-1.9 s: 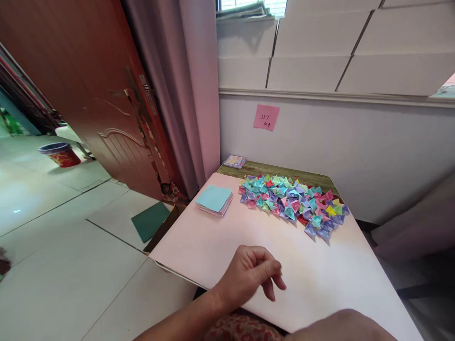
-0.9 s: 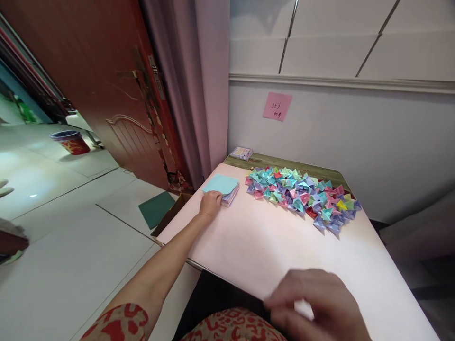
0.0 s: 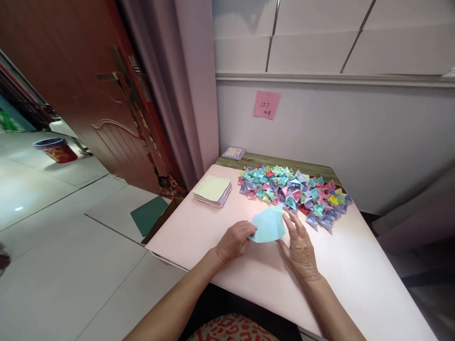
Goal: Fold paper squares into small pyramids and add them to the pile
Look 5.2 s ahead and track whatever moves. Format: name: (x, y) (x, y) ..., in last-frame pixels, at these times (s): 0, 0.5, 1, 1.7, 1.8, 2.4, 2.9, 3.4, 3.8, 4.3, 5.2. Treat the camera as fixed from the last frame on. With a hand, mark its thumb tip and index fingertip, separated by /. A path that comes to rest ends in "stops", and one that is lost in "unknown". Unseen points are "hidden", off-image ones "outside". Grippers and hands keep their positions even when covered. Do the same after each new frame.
light blue paper square: (268, 225) (270, 237) (269, 229) (276, 233) (276, 232) (273, 228) (273, 223) (272, 210) (272, 210) (272, 208) (278, 219)
left hand: (244, 240)/(256, 241) (245, 248)/(253, 245) (255, 226)/(255, 216) (252, 238)/(263, 235) (252, 238)/(263, 236) (257, 232)/(256, 220) (253, 228)/(249, 216) (272, 214)/(271, 217) (271, 216)/(271, 219) (273, 218)/(272, 217) (271, 214)/(269, 218)
right hand: (281, 236)/(285, 216) (286, 251)/(276, 244) (278, 226)/(283, 224) (285, 248)/(279, 242) (282, 246)/(280, 239) (281, 231)/(290, 223) (279, 227)/(282, 229) (285, 216)/(284, 209) (282, 224)/(280, 220) (281, 221)/(284, 223) (279, 224)/(278, 226)

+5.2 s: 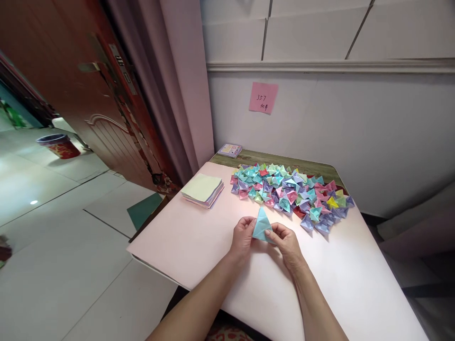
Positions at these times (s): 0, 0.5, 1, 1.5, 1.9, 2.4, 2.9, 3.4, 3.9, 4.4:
light blue paper square: (262, 227) (266, 233) (272, 244) (264, 225) (258, 219) (265, 229) (267, 233) (272, 241) (274, 242) (276, 244)
left hand: (258, 219)/(257, 223) (264, 233)/(262, 234) (268, 240)/(266, 244) (262, 226)/(259, 231) (259, 221)/(255, 224) (262, 228)/(265, 233) (261, 228)/(263, 236) (265, 237)/(268, 242) (262, 249)/(273, 242) (262, 249)/(271, 241)
right hand: (266, 232)/(266, 232) (267, 231)/(267, 218) (266, 231)/(266, 230) (296, 217)/(291, 217) (273, 224)/(275, 230) (275, 225)/(265, 230) (271, 234)/(264, 230) (262, 240)/(264, 233) (263, 240)/(266, 231) (263, 244)/(265, 232)

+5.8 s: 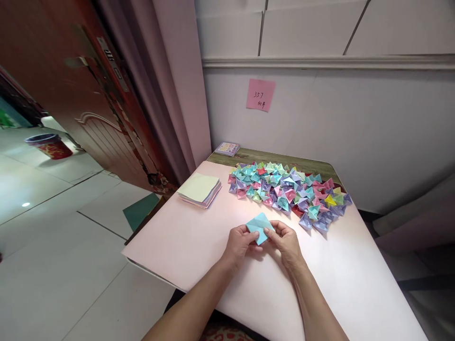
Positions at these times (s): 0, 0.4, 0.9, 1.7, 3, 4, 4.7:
light blue paper square: (259, 227) (259, 228) (262, 233) (257, 225) (257, 235) (258, 235) (264, 241)
left hand: (262, 231)/(261, 230) (261, 232)/(260, 231) (264, 236)/(263, 236) (255, 223)/(260, 228) (255, 227)/(254, 231) (257, 232)/(257, 232) (258, 251)/(267, 236)
right hand: (265, 228)/(264, 223) (265, 231)/(267, 214) (267, 230)/(267, 217) (263, 232)/(262, 231) (259, 234)/(258, 236) (262, 233)/(259, 237) (262, 239)/(263, 241)

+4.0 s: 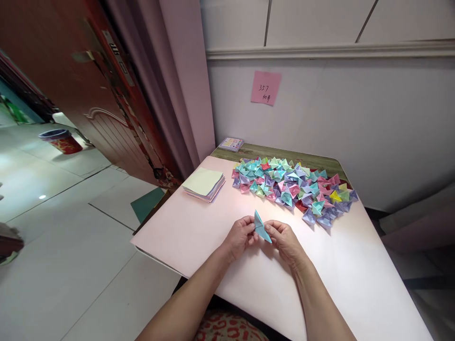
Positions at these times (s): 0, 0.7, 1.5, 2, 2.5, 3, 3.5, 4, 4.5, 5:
left hand: (260, 225)/(260, 225) (260, 243)/(270, 229) (263, 226)/(262, 233) (268, 229)/(265, 227) (258, 220)/(253, 226) (258, 219)/(251, 222) (261, 224)/(260, 226) (263, 223)/(257, 214) (267, 238)/(264, 218) (261, 230)/(258, 230)
right hand: (265, 226)/(262, 230) (265, 232)/(265, 234) (269, 222)/(264, 220) (265, 223)/(265, 226) (262, 231)/(263, 233) (261, 234)/(260, 229) (265, 227)/(266, 227) (268, 223)/(272, 223) (266, 224)/(267, 228) (270, 218)/(261, 230)

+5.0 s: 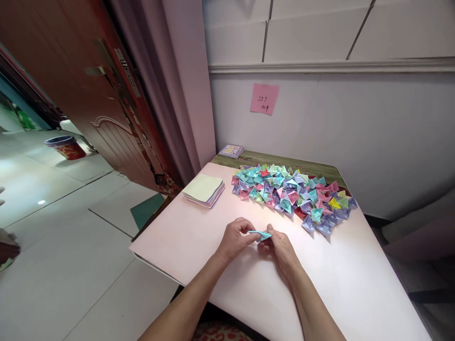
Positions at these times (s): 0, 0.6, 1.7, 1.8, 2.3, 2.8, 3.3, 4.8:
left hand: (260, 237)/(257, 237) (257, 229)/(255, 234) (256, 232)/(258, 234) (256, 233)/(258, 235) (260, 228)/(263, 230) (259, 232)/(257, 238) (259, 242)/(257, 229) (261, 238)/(261, 230)
right hand: (269, 225)/(260, 238) (263, 232)/(263, 238) (264, 232)/(263, 231) (264, 232)/(264, 232) (267, 229)/(263, 237) (265, 236)/(262, 242) (258, 236)/(257, 236) (264, 235)/(262, 232)

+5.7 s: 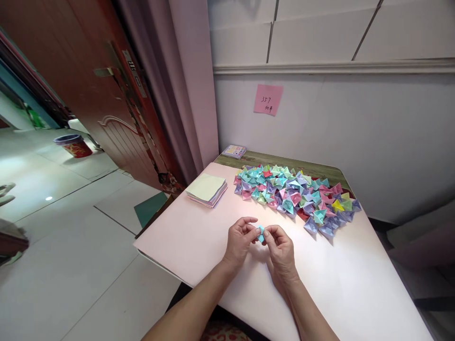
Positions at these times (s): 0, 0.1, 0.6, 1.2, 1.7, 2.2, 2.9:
left hand: (263, 230)/(257, 222) (263, 230)/(257, 223) (264, 232)/(260, 236) (257, 230)/(255, 231) (260, 234)/(256, 233) (261, 232)/(258, 231) (264, 233)/(261, 241)

